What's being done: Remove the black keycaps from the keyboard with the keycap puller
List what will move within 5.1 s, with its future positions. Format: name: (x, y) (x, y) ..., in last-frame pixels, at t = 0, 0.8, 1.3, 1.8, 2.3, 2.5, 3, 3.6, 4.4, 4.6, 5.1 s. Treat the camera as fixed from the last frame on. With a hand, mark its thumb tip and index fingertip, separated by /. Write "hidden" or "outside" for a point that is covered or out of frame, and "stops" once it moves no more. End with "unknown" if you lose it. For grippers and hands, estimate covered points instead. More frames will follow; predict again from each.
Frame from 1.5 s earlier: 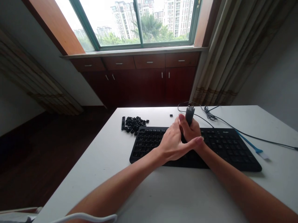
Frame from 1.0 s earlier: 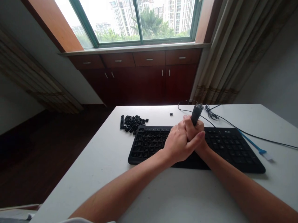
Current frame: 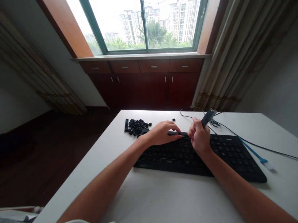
dark grey keycap puller: (203, 123) (203, 121) (212, 120) (205, 123) (196, 122) (194, 124) (203, 126) (217, 125) (213, 125) (216, 123) (214, 122)
small black keycap: (180, 134) (163, 127) (154, 124) stops
left hand: (181, 137)/(181, 134) (165, 123)/(164, 121) (195, 145)/(195, 137) (194, 147)/(195, 137) (203, 150)/(195, 130) (210, 143)/(196, 125) (212, 149)/(200, 131) (197, 153)/(195, 138) (165, 124)/(166, 126) (159, 124)/(159, 125) (175, 126)/(175, 125)
right hand: (193, 117)/(197, 130) (195, 114)/(196, 127) (206, 112)/(203, 118) (197, 117)/(200, 133) (188, 120)/(193, 134) (185, 120)/(190, 131) (193, 121)/(197, 134) (207, 117)/(210, 132) (200, 119)/(206, 130) (204, 116)/(208, 129) (202, 116)/(208, 129)

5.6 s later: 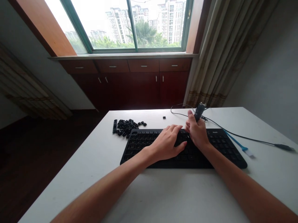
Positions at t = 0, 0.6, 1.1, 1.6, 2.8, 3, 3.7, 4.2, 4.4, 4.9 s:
dark grey keycap puller: (197, 116) (193, 119) (199, 119) (209, 118) (206, 118) (206, 118) (207, 114) (209, 113) (207, 114) (212, 117)
left hand: (187, 143)/(185, 128) (202, 131)/(196, 117) (205, 140)/(195, 121) (189, 139)/(190, 136) (151, 123)/(156, 121) (145, 126)/(148, 125) (169, 131)/(170, 132) (189, 139)/(189, 132) (197, 146)/(197, 137) (195, 145)/(197, 140)
right hand: (189, 111)/(193, 124) (184, 117)/(185, 126) (190, 113)/(193, 128) (201, 109)/(202, 122) (196, 112)/(200, 124) (196, 112)/(200, 124) (197, 108)/(199, 119) (202, 105)/(204, 118) (197, 107)/(204, 121) (206, 107)/(207, 122)

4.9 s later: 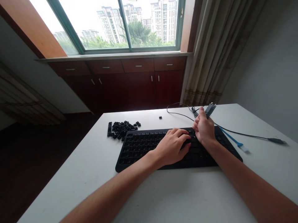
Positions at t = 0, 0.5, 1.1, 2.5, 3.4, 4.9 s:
dark grey keycap puller: (206, 115) (201, 116) (202, 122) (200, 121) (208, 116) (199, 114)
wide black keycap: hidden hidden hidden hidden (186, 133) (142, 128)
left hand: (191, 144)/(192, 139) (190, 145)/(189, 130) (199, 144)/(199, 122) (195, 142)/(195, 126) (185, 135)/(189, 134) (174, 132)/(178, 131)
right hand: (200, 106)/(202, 121) (196, 108)/(197, 125) (194, 115)/(196, 128) (192, 114)/(194, 128) (200, 108)/(202, 122) (190, 110)/(197, 121)

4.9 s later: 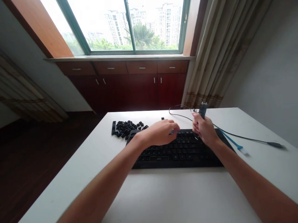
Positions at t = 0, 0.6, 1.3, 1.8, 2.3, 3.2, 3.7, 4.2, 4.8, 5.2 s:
dark grey keycap puller: (202, 116) (207, 121) (199, 124) (211, 128) (212, 122) (213, 121) (204, 120) (201, 122) (204, 128) (211, 129)
wide black keycap: hidden hidden hidden hidden hidden (158, 122) (155, 124) (152, 126) stops
left hand: (177, 132)/(180, 132) (195, 145)/(195, 138) (197, 148)/(198, 129) (198, 149)/(202, 131) (199, 149)/(198, 131) (162, 124)/(161, 124) (159, 122)/(158, 122) (199, 153)/(195, 138) (199, 156)/(200, 129) (200, 155)/(202, 131)
right hand: (192, 112)/(199, 123) (198, 115)/(202, 128) (191, 120)/(194, 131) (202, 121)/(201, 134) (205, 114)/(206, 128) (203, 114)/(206, 127) (194, 116)/(201, 128) (192, 118)/(198, 130) (193, 124)/(196, 136) (200, 121)/(201, 136)

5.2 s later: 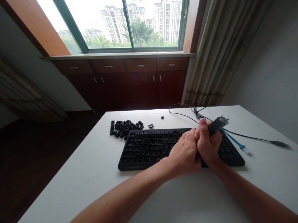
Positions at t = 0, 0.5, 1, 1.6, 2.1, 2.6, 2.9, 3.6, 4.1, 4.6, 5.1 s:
dark grey keycap puller: (212, 129) (222, 122) (217, 121) (210, 116) (210, 126) (217, 131) (208, 127) (207, 131) (213, 135) (224, 125) (219, 125)
large black keycap: hidden hidden (154, 119) (152, 122) (150, 125) stops
left hand: (200, 155)/(203, 131) (195, 148)/(199, 144) (158, 120)/(159, 120) (166, 121)/(166, 120) (202, 158)/(200, 145) (199, 157)/(198, 149) (199, 158)/(197, 145) (201, 160)/(198, 140) (204, 162)/(204, 146) (205, 160)/(203, 139) (201, 154)/(203, 154)
right hand: (201, 121)/(202, 136) (212, 112)/(215, 127) (206, 114)/(210, 127) (198, 112)/(205, 124) (199, 121)/(206, 136) (208, 123)/(209, 140) (195, 123)/(202, 137) (196, 129)/(203, 143) (201, 129)/(205, 145) (210, 116)/(217, 131) (206, 119)/(213, 133)

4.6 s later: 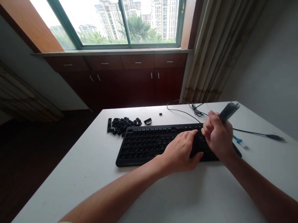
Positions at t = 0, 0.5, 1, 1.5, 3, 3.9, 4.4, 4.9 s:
dark grey keycap puller: (223, 118) (217, 119) (215, 120) (214, 121) (206, 128) (207, 129) (206, 128) (199, 132)
long black keycap: hidden (197, 146) (141, 114) (145, 119) (144, 121) stops
left hand: (204, 154)/(201, 133) (200, 148)/(202, 148) (147, 115)/(148, 115) (152, 120)/(150, 120) (191, 156)/(190, 151) (191, 155)/(192, 151) (191, 154)/(191, 150) (195, 160)/(196, 132)
right hand: (209, 110)/(215, 124) (204, 113)/(212, 127) (202, 115)/(210, 130) (201, 114)/(208, 127) (193, 125)/(200, 140) (193, 127)/(201, 141) (193, 126)/(198, 139) (187, 131)/(191, 143)

